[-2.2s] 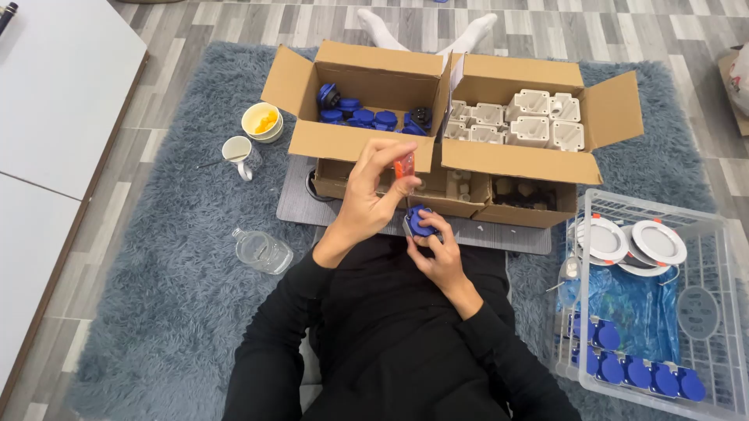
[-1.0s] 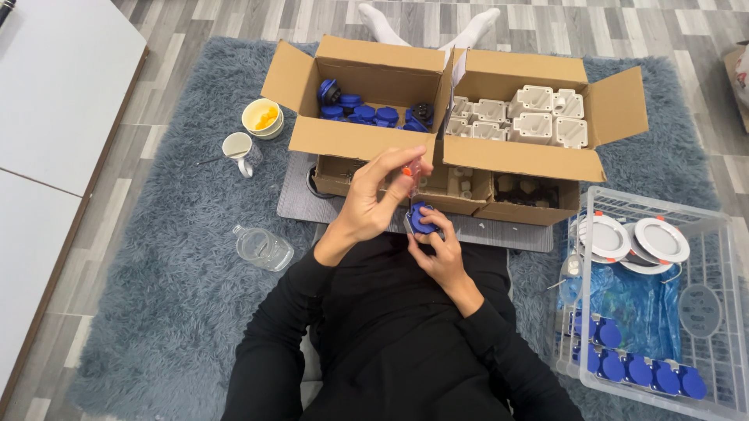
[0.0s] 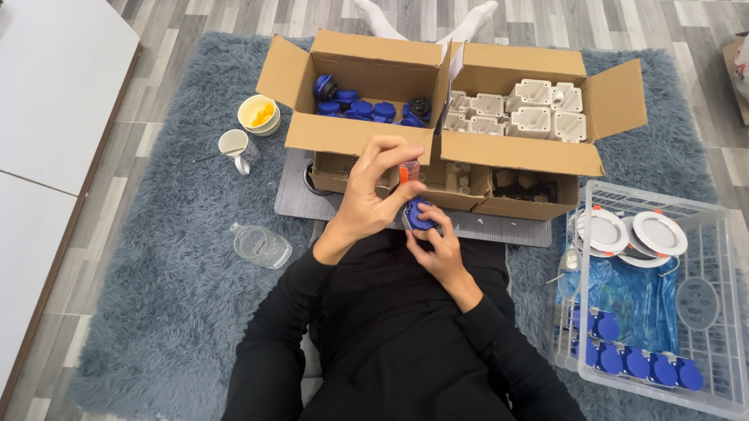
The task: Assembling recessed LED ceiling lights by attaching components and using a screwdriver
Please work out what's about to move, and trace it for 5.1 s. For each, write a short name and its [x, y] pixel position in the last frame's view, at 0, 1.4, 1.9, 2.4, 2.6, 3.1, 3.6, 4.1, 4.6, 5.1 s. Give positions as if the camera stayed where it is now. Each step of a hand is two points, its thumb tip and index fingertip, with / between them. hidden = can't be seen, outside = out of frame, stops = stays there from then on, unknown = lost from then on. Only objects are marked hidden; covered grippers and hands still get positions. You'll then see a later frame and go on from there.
orange-handled screwdriver: [408, 177] [406, 177] [437, 187] [445, 274] [437, 292] [416, 312] [399, 272] stops
assembled blue and white socket: [419, 215] [419, 212] [420, 212] [419, 212] [422, 211] [425, 220] [429, 250] [415, 262] [425, 260] [416, 261]
left hand: [427, 186]/[424, 147] [395, 161]/[411, 140] [424, 182]/[441, 159] [408, 277]/[422, 262] [412, 298]/[424, 293] [408, 334]/[417, 323] [380, 237]/[396, 241] [403, 259]/[406, 235] [411, 277]/[412, 235] [409, 271]/[413, 244]
right hand: [407, 227]/[415, 231] [409, 224]/[415, 228] [408, 225]/[415, 229] [429, 242]/[418, 216] [438, 229]/[430, 208] [415, 228]/[429, 200] [424, 266]/[438, 224] [411, 290]/[416, 245] [421, 272]/[426, 242] [418, 282]/[428, 233]

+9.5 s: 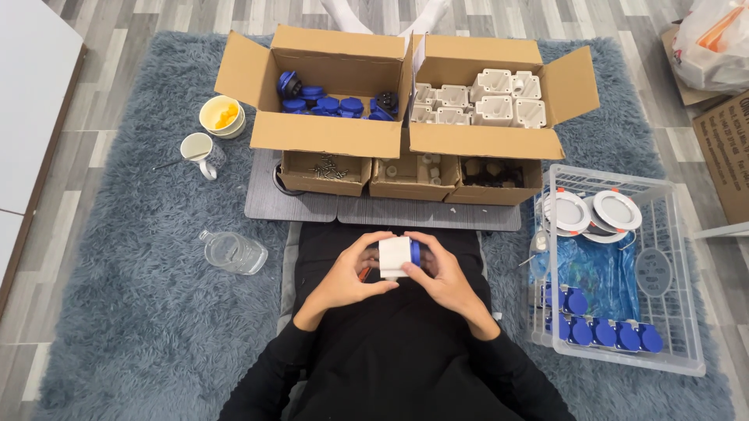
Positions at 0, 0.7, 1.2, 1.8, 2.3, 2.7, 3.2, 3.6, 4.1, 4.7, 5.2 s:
assembled blue and white socket: [398, 256] [398, 260] [401, 260] [398, 263] [403, 254] [417, 246] [428, 256] [460, 255] [634, 284] [591, 304] [586, 302]
left hand: [395, 287]/[391, 235] [398, 278]/[395, 245] [394, 275]/[391, 235] [387, 266]/[393, 240] [401, 286]/[396, 240] [385, 248]/[398, 230] [417, 282]/[416, 244] [414, 283]/[415, 255] [408, 289]/[416, 265] [406, 292]/[414, 271] [374, 214]/[379, 189]
right hand: [406, 270]/[407, 238] [410, 264]/[404, 236] [401, 282]/[403, 247] [401, 282]/[401, 250] [407, 266]/[407, 232] [416, 267]/[418, 241] [433, 260]/[431, 227] [460, 272]/[459, 239] [626, 291]/[645, 271] [584, 306]/[591, 289] [579, 297]/[582, 289]

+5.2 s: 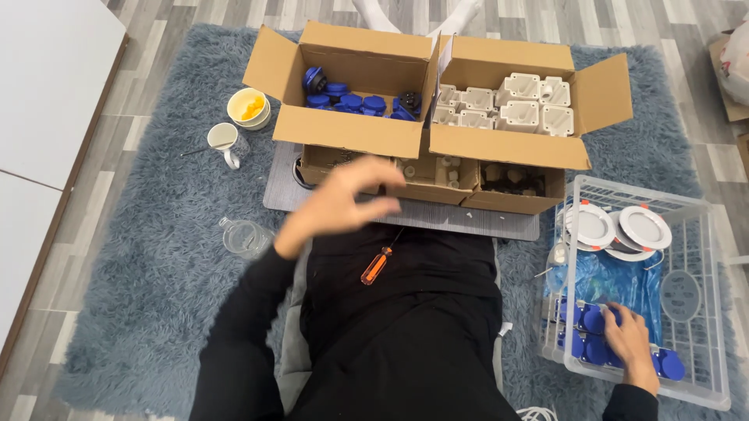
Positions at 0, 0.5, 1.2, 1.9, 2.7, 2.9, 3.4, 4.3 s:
blue socket cover with black core: [314, 80] hidden hidden [341, 99] [397, 220] [399, 218] [401, 216] [407, 206]
black rubber gasket: hidden hidden hidden hidden hidden hidden [510, 178] [411, 213]
left hand: [395, 209]/[401, 185] [362, 104]/[347, 67] [330, 89]/[325, 74] [354, 118]/[338, 89] [413, 235]/[402, 211] [414, 232]/[404, 210] [414, 234]/[404, 209] [402, 221]/[401, 212]
right hand: [606, 311]/[610, 303] [586, 277]/[601, 265] [549, 268]/[568, 254] [508, 185]/[501, 181] [480, 174]/[494, 178] [490, 188]/[496, 180] [523, 177]/[512, 171] [429, 213]/[423, 210]

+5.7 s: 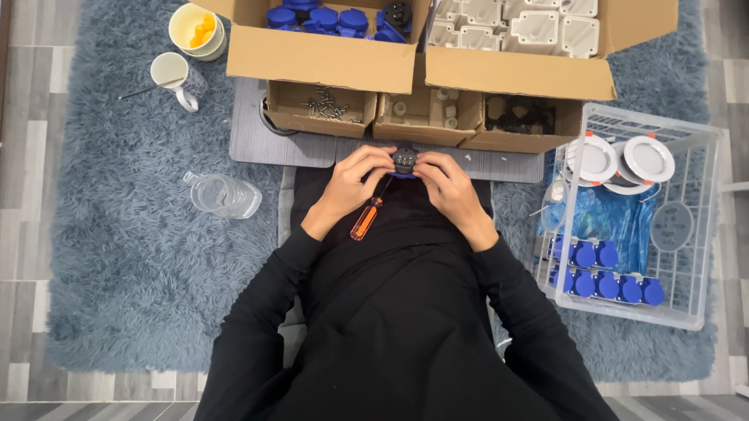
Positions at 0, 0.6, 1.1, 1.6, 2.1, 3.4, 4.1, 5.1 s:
blue socket cover with black core: [404, 163] [402, 162] [397, 160] [399, 159] [401, 163] [401, 186] [393, 182] [370, 160]
black rubber gasket: [404, 171] [402, 170] [397, 168] [399, 168] [401, 170] [400, 191] [396, 185] hidden
white square socket housing: [534, 30] [534, 30] [534, 30] [534, 30] [534, 30] [534, 30] [547, 9] [452, 138]
left hand: [391, 164]/[395, 167] [390, 172]/[387, 174] [398, 179]/[379, 155] [401, 177]/[379, 154] [402, 180]/[384, 158] [387, 187]/[400, 157] [379, 184]/[385, 157] [380, 182]/[363, 130]
right hand: [417, 169]/[415, 165] [416, 172]/[414, 170] [411, 173]/[409, 170] [411, 172]/[410, 170] [422, 157]/[418, 153] [417, 174]/[418, 164] [520, 20]/[546, 17] [455, 166]/[477, 141]

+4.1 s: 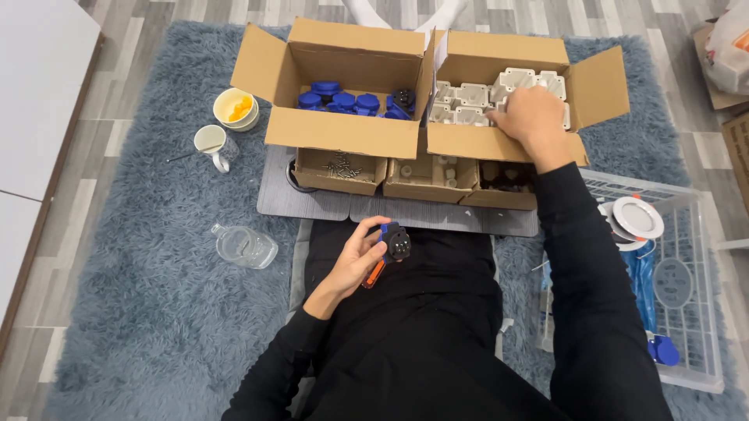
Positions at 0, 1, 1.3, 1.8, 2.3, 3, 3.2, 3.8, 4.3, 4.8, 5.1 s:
blue socket cover with black core: [394, 242] [374, 221] [394, 242] [405, 250] [399, 248] [377, 254] [378, 254] [380, 254] [369, 248] stops
white square socket housing: [515, 108] [445, 203] [417, 241] [421, 249] [402, 235] [393, 244] [393, 245] [395, 247] [389, 245] stops
small white threaded plug: hidden hidden hidden hidden hidden hidden hidden hidden [422, 208] [396, 243] [399, 247]
left hand: [382, 243]/[388, 220] [382, 240]/[368, 196] [405, 266]/[391, 224] [411, 269]/[408, 234] [412, 265]/[402, 214] [392, 255]/[391, 229] [391, 252]/[393, 230] [393, 250]/[396, 233] [380, 239]/[386, 226] stops
right hand: [494, 115]/[515, 113] [447, 226]/[464, 204] [409, 262]/[413, 218] [410, 265]/[412, 225] [405, 262]/[407, 226] [413, 177]/[416, 174] [405, 173]/[411, 181] [411, 172]/[418, 190] [425, 212]/[418, 202] [405, 250]/[395, 243] [402, 255]/[401, 245]

